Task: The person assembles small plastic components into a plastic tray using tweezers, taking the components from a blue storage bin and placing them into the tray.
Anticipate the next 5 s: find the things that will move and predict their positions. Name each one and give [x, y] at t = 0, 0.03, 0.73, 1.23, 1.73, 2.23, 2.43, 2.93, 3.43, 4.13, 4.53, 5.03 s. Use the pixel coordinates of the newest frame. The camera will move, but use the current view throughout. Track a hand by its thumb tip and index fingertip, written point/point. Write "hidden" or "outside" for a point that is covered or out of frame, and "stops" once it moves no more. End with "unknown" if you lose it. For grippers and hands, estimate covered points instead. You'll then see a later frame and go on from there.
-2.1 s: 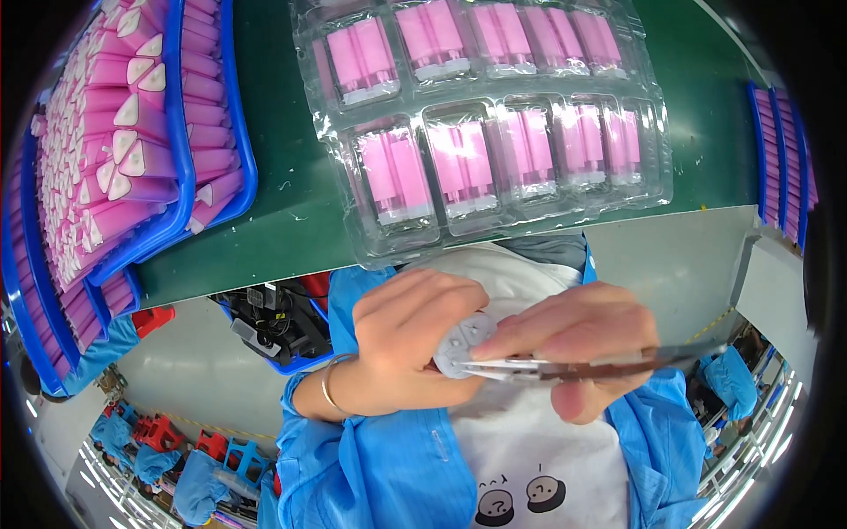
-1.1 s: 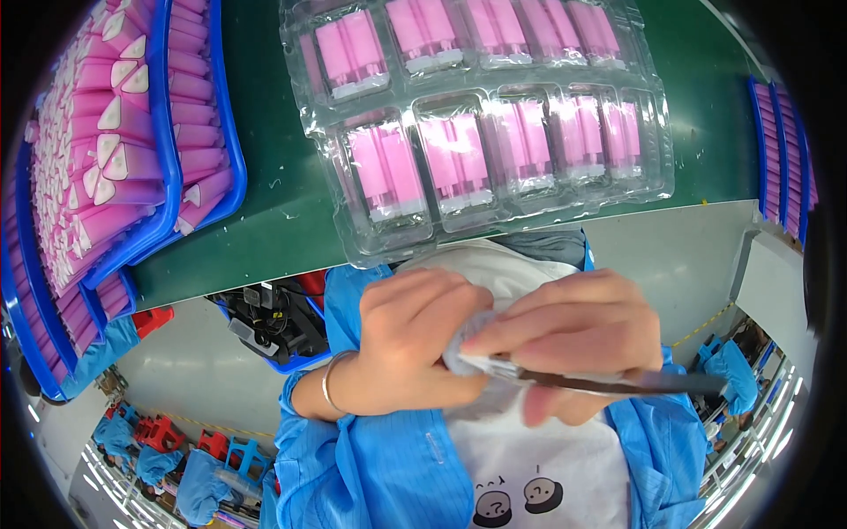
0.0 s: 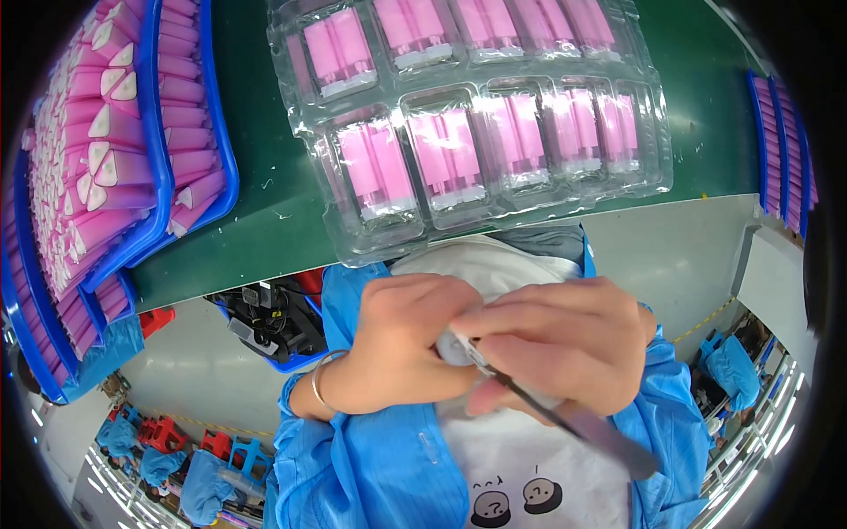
metal tweezers with white tips: [549, 410] [563, 398] [580, 364] [582, 376] [588, 380] [580, 358] [582, 397] [583, 375] [578, 352] [595, 383] stops
bunch of pink components with grey caps: [457, 346] [453, 350] [450, 351] [457, 350] [469, 392] [475, 397] [478, 393] [467, 404] [479, 407] [466, 381] [467, 380] [457, 375]
left hand: [474, 352]/[475, 319] [473, 352]/[474, 319] [472, 361]/[470, 325] [466, 362]/[473, 326] [490, 411]/[490, 386] [490, 428]/[488, 404] [489, 429]/[486, 402] [466, 449]/[483, 416] [457, 458]/[499, 424] [472, 444]/[495, 406] [488, 429]/[516, 394] [475, 423]/[504, 388]
right hand: [469, 406]/[505, 349] [470, 405]/[504, 349] [544, 446]/[515, 363] [524, 437]/[515, 364] [534, 441]/[522, 367] [527, 419]/[514, 362] [503, 440]/[513, 377] [541, 448]/[522, 389] [518, 419]/[509, 372] [547, 455]/[523, 386] [525, 436]/[519, 382] [506, 442]/[506, 381]

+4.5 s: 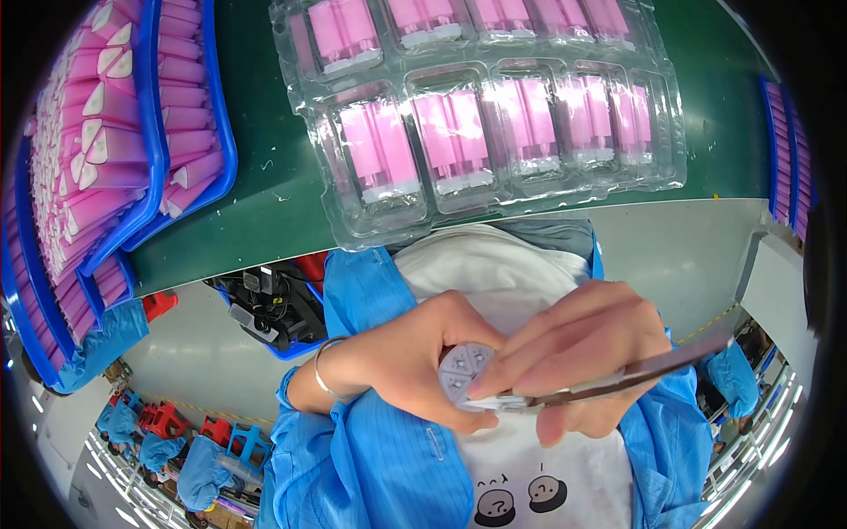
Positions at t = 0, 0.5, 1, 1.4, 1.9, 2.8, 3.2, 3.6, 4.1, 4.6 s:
metal tweezers with white tips: [602, 386] [597, 386] [594, 377] [571, 439] [482, 309] [493, 391] [651, 257] [579, 343] [581, 359] [566, 392]
bunch of pink components with grey caps: [467, 376] [458, 370] [460, 375] [466, 353] [467, 315] [443, 400] [451, 347] [446, 357] [450, 341] [458, 330]
left hand: [487, 428]/[518, 393] [474, 422]/[506, 386] [481, 425]/[501, 393] [482, 420]/[506, 378] [508, 347]/[483, 301] [426, 477]/[464, 440] [489, 388]/[493, 356] [481, 369]/[476, 342] [483, 344]/[461, 291] [459, 348]/[465, 295]
right hand: [526, 440]/[523, 382] [505, 445]/[509, 380] [513, 426]/[513, 383] [491, 454]/[511, 393] [461, 354]/[488, 284] [492, 426]/[416, 375] [702, 294]/[558, 338] [508, 411]/[501, 345] [520, 446]/[519, 348] [476, 418]/[496, 352]

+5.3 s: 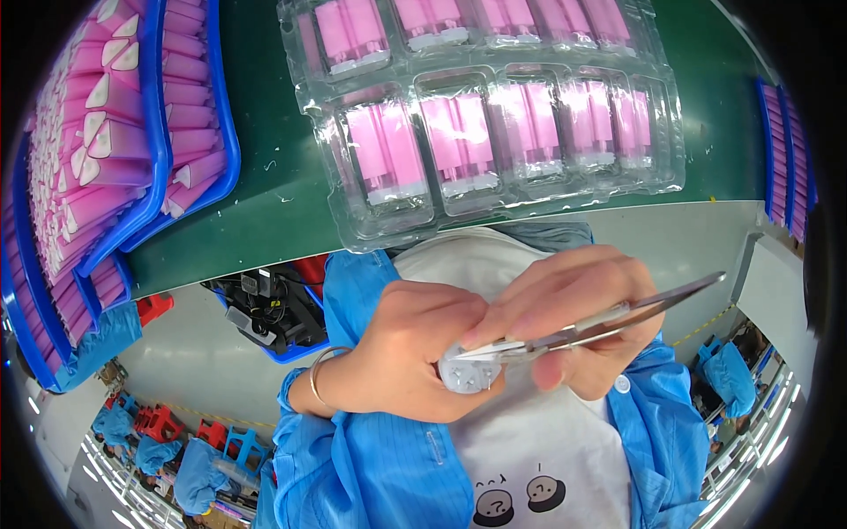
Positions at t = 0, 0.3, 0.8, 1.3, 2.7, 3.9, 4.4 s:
metal tweezers with white tips: [589, 328] [585, 359] [595, 359] [598, 385] [592, 362] [592, 391] [593, 360]
bunch of pink components with grey caps: [468, 366] [472, 359] [471, 390] [479, 390] [472, 367] [485, 398] [472, 383]
left hand: [492, 374]/[490, 342] [497, 371]/[501, 340] [494, 416]/[507, 392] [491, 419]/[505, 395] [493, 401]/[512, 367] [458, 461]/[496, 436] [476, 444]/[493, 413]
right hand: [516, 389]/[516, 333] [493, 381]/[510, 338] [529, 428]/[507, 370] [515, 426]/[512, 376] [514, 414]/[515, 364] [522, 430]/[512, 388] [542, 439]/[528, 379]

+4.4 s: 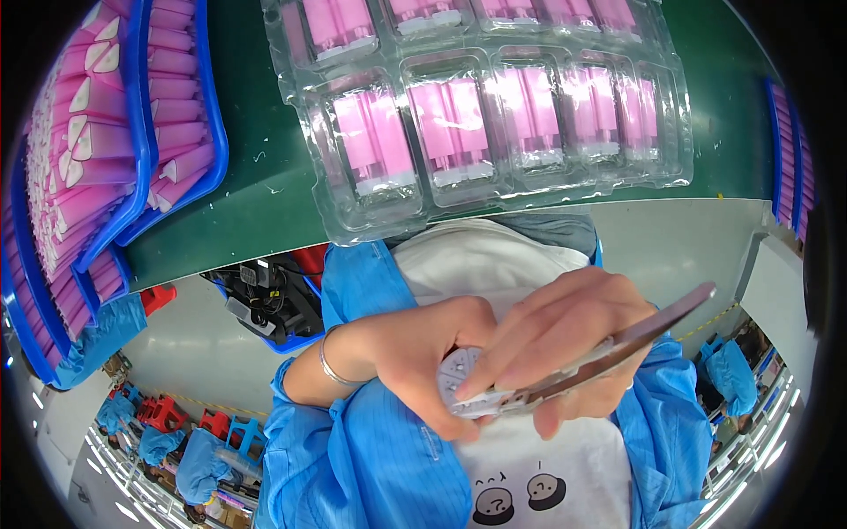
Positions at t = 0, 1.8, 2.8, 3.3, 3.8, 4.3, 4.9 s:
metal tweezers with white tips: [589, 366] [611, 337] [607, 342] [522, 357] [733, 310] hidden hidden
bunch of pink components with grey caps: [464, 381] [431, 334] [433, 317] [442, 342] [659, 252] hidden hidden
left hand: [467, 444]/[485, 413] [491, 331]/[480, 297] [491, 330]/[477, 299] [488, 387]/[495, 329] [529, 227]/[461, 165] unknown
right hand: [531, 446]/[519, 384] [578, 422]/[553, 329] [526, 377]/[549, 311] [490, 379]/[458, 309] [669, 280]/[709, 219] unknown

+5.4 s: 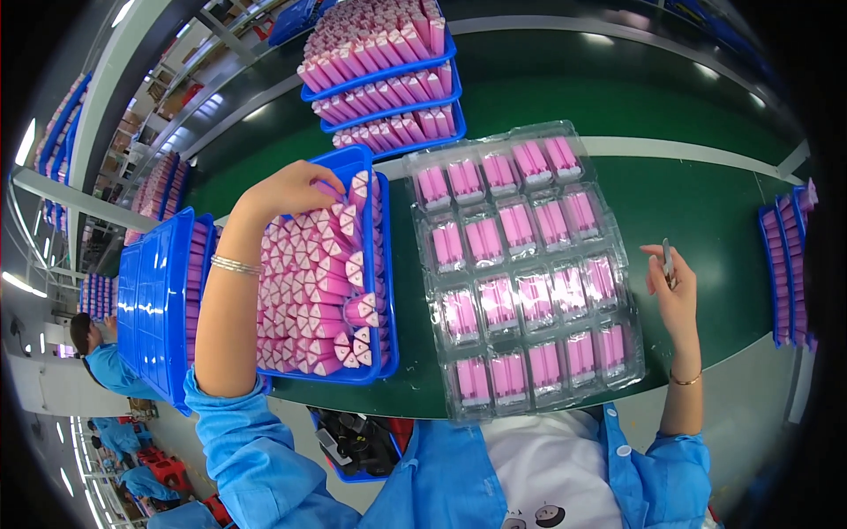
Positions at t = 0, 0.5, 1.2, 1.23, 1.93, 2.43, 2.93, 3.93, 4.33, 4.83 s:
metal tweezers with white tips: [668, 262] [600, 442] [539, 484] [543, 484] [533, 467] [571, 398] [515, 431] [519, 451] [539, 459] [538, 467]
bunch of pink components with grey caps: [326, 192] [296, 490] [472, 456] [472, 454] [492, 475] [484, 456] [495, 453] [498, 458] [473, 463] [488, 467]
left hand: [329, 199]/[338, 191] [288, 420]/[295, 375] [485, 468]/[490, 447] [485, 460]/[488, 439] [502, 476]/[523, 468] [507, 477]/[503, 465] [518, 476]/[516, 456] [509, 487]/[514, 458] [497, 484]/[495, 466] [500, 485]/[507, 462]
right hand: [651, 260]/[645, 253] [560, 436]/[563, 395] [509, 485]/[511, 464] [512, 484]/[515, 464] [508, 470]/[497, 455] [585, 382]/[553, 403] [519, 424]/[509, 433] [508, 468]/[509, 446] [508, 477]/[511, 451] [496, 485]/[505, 458]

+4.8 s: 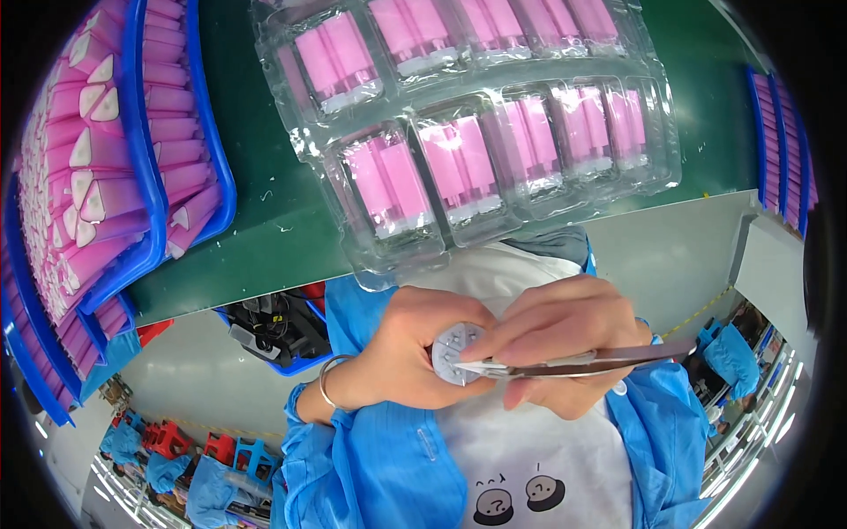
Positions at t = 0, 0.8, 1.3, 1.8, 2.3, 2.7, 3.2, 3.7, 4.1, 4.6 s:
metal tweezers with white tips: [576, 364] [574, 359] [572, 384] [583, 356] [586, 381] [589, 357] [603, 360] [581, 354] [575, 366] [581, 353]
bunch of pink components with grey caps: [459, 353] [460, 358] [469, 361] [483, 396] [485, 394] [485, 394] [476, 381] [474, 389] [479, 388] [461, 352]
left hand: [488, 381]/[492, 339] [490, 373]/[488, 340] [496, 386]/[499, 352] [501, 431]/[495, 410] [499, 431]/[493, 409] [499, 429]/[495, 405] [499, 416]/[501, 392] [492, 428]/[499, 405] [491, 430]/[499, 404] [485, 346]/[473, 313]
right hand: [495, 408]/[504, 356] [505, 420]/[507, 359] [498, 422]/[497, 372] [527, 412]/[519, 377] [519, 429]/[519, 377] [526, 420]/[525, 369] [552, 433]/[538, 364] [522, 381]/[515, 366] [514, 420]/[510, 367] [543, 425]/[530, 343]

